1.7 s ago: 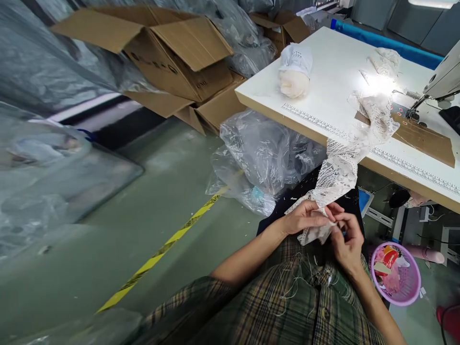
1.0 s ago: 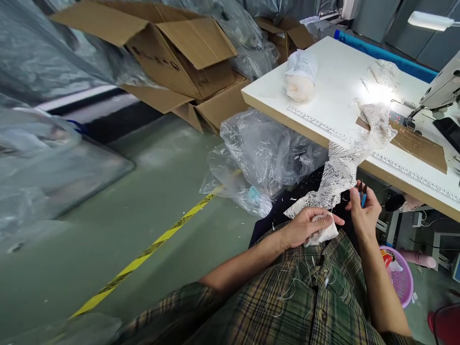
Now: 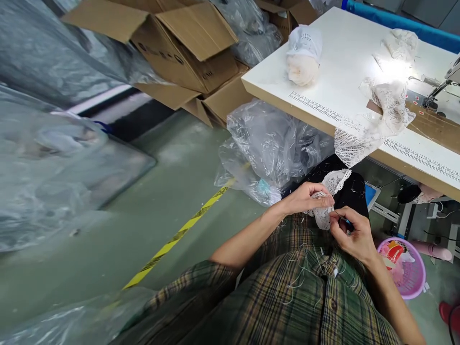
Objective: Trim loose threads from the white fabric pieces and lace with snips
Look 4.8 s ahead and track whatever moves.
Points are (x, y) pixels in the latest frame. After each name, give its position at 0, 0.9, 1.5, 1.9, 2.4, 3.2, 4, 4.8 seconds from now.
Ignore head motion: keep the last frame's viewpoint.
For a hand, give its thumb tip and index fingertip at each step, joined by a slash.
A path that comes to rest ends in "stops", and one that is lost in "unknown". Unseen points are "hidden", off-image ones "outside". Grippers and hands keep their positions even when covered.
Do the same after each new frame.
blue-handled thread snips: (345, 223) (356, 205) (341, 197) (338, 196) (346, 213) (350, 196) (341, 201) (344, 202)
bunch of white lace pieces: (323, 211) (326, 205) (321, 204) (321, 203) (326, 212) (333, 207) (324, 211) (325, 208)
left hand: (337, 203)/(331, 203) (340, 196)/(335, 198) (337, 196)/(335, 199) (336, 196)/(333, 201) (332, 201)/(330, 202) (339, 206)/(334, 202) (330, 205)/(330, 191) (329, 201)/(327, 201)
right hand: (333, 220)/(328, 221) (349, 199)/(340, 206) (339, 191)/(339, 210) (336, 191)/(337, 208) (334, 212)/(335, 217) (333, 198)/(332, 198) (329, 205)/(326, 207) (326, 204)/(329, 202)

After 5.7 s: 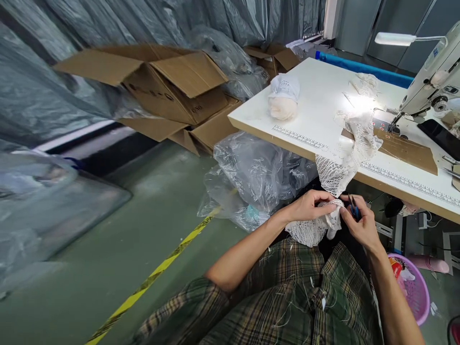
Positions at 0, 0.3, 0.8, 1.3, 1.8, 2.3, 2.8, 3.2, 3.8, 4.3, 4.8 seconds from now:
blue-handled thread snips: (354, 208) (344, 235) (333, 220) (323, 213) (325, 214) (332, 208) (327, 206) (357, 191) (345, 227) (341, 227) (344, 232)
chain of stitched white lace pieces: (357, 144) (354, 148) (355, 137) (355, 137) (355, 137) (355, 137) (355, 137) (357, 133) (352, 145) (352, 141) (350, 140)
left hand: (338, 208)/(336, 210) (326, 230)/(330, 223) (325, 223)/(326, 221) (319, 216)/(320, 221) (319, 214)/(316, 222) (323, 207)/(320, 215) (322, 209)/(316, 216) (332, 185)/(325, 177) (326, 206)/(335, 203) (323, 231)/(317, 230) (331, 223)/(331, 215)
right hand: (340, 206)/(339, 199) (329, 230)/(324, 239) (335, 220)/(330, 235) (323, 209)/(324, 225) (324, 211)/(324, 223) (333, 205)/(328, 222) (328, 205)/(328, 218) (347, 183)/(345, 183) (332, 218)/(325, 221) (337, 221)/(325, 232) (337, 227)/(330, 217)

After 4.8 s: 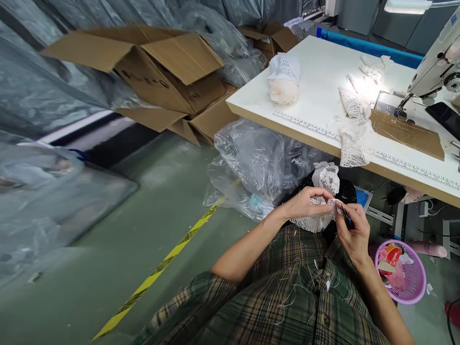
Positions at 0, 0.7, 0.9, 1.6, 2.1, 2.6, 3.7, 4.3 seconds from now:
blue-handled thread snips: (346, 217) (341, 220) (346, 203) (327, 202) (331, 207) (346, 195) (341, 180) (346, 219)
bunch of white lace pieces: (315, 216) (312, 218) (314, 217) (308, 215) (309, 217) (310, 217) (307, 212) (304, 225)
chain of stitched white lace pieces: (356, 126) (356, 126) (356, 126) (356, 126) (356, 126) (353, 122) (355, 118) (339, 137)
left hand: (333, 208)/(334, 202) (329, 208)/(329, 209) (325, 204)/(326, 206) (323, 203)/(320, 207) (324, 204)/(322, 206) (317, 210)/(322, 201) (316, 194)/(315, 175) (317, 222)/(307, 216)
right hand: (339, 212)/(333, 203) (332, 219)/(326, 215) (342, 205)/(331, 202) (326, 196)/(326, 211) (320, 205)/(322, 211) (333, 192)/(334, 196) (337, 174)/(333, 173) (329, 208)/(328, 213)

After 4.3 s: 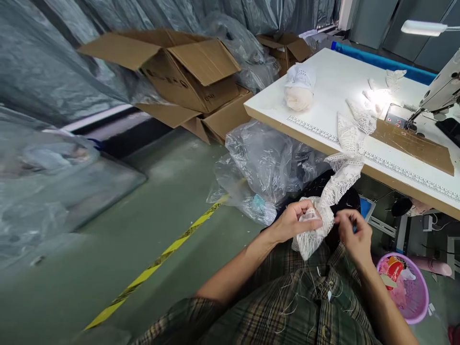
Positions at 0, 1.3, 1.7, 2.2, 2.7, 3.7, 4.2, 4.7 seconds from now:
blue-handled thread snips: (354, 226) (324, 210) (325, 212) (346, 186) (343, 237) (333, 211) (330, 214) (348, 215)
bunch of white lace pieces: (310, 230) (311, 228) (311, 224) (314, 219) (309, 221) (314, 222) (312, 222) (320, 224)
chain of stitched white lace pieces: (351, 146) (351, 135) (351, 135) (352, 133) (350, 139) (353, 135) stops
left hand: (325, 227)/(313, 221) (322, 215)/(320, 218) (325, 215)/(320, 220) (326, 210)/(322, 213) (332, 211)/(335, 203) (330, 214)/(329, 217) (329, 215)/(325, 220) (324, 215)/(325, 204)
right hand: (336, 215)/(335, 219) (323, 206)/(323, 221) (321, 209)/(325, 225) (339, 182)/(340, 180) (327, 232)/(330, 235) (334, 207)/(330, 221) (329, 211)/(331, 225) (334, 213)/(334, 219)

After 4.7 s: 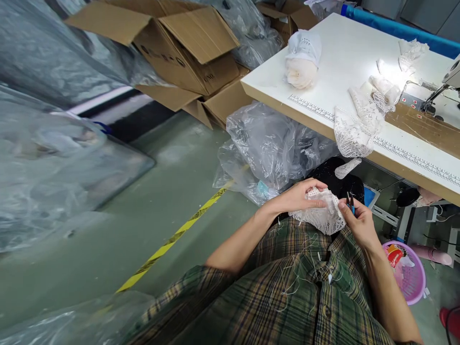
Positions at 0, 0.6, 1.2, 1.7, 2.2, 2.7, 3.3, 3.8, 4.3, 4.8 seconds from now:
blue-handled thread snips: (351, 204) (348, 202) (349, 205) (366, 177) (336, 225) (339, 204) (334, 206) (343, 198) (357, 179) (351, 223)
bunch of white lace pieces: (321, 212) (331, 220) (318, 210) (317, 208) (313, 212) (312, 216) (314, 210) (317, 208) (315, 208) (318, 215)
left hand: (326, 203)/(327, 192) (339, 213)/(335, 212) (323, 203)/(323, 189) (349, 177)/(350, 177) (326, 222)/(323, 215) (327, 207)/(327, 198) (330, 203)/(328, 205) (332, 203)/(327, 205) (328, 193)/(326, 195) (340, 209)/(337, 207)
right hand: (337, 202)/(337, 207) (335, 202)/(334, 207) (336, 201)/(336, 201) (353, 170)/(354, 168) (322, 220)/(315, 218) (342, 199)/(327, 211) (334, 199)/(329, 215) (345, 194)/(334, 201) (344, 172)/(344, 178) (332, 217)/(331, 222)

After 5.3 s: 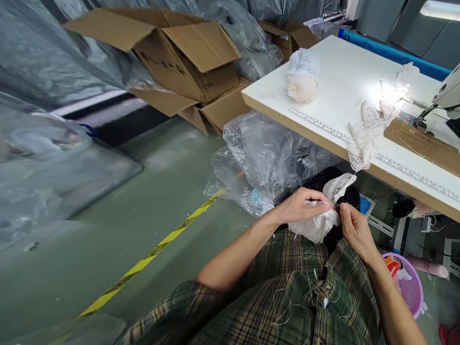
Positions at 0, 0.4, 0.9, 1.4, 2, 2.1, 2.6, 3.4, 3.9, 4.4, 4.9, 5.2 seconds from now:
blue-handled thread snips: (339, 207) (336, 208) (341, 214) (373, 208) (337, 210) (335, 210) (337, 220) (364, 200) (356, 205) (344, 216) (329, 210) (328, 214)
left hand: (331, 207)/(332, 210) (331, 206)/(330, 211) (332, 210)/(331, 212) (312, 210)/(318, 184) (323, 212)/(322, 204) (324, 211)/(320, 205) (319, 228)/(331, 204) (347, 174)/(342, 183) (334, 203)/(336, 190) (329, 220)/(323, 207) (328, 214)/(324, 216) (327, 215)/(322, 217)
right hand: (340, 203)/(337, 222) (337, 204)/(332, 217) (328, 211)/(328, 213) (360, 207)/(357, 209) (325, 204)/(321, 205) (323, 207)/(318, 207) (324, 221)/(321, 224) (356, 187)/(348, 188) (337, 200)/(333, 206) (343, 218)/(330, 226) (330, 207)/(332, 226) (329, 210)/(329, 227)

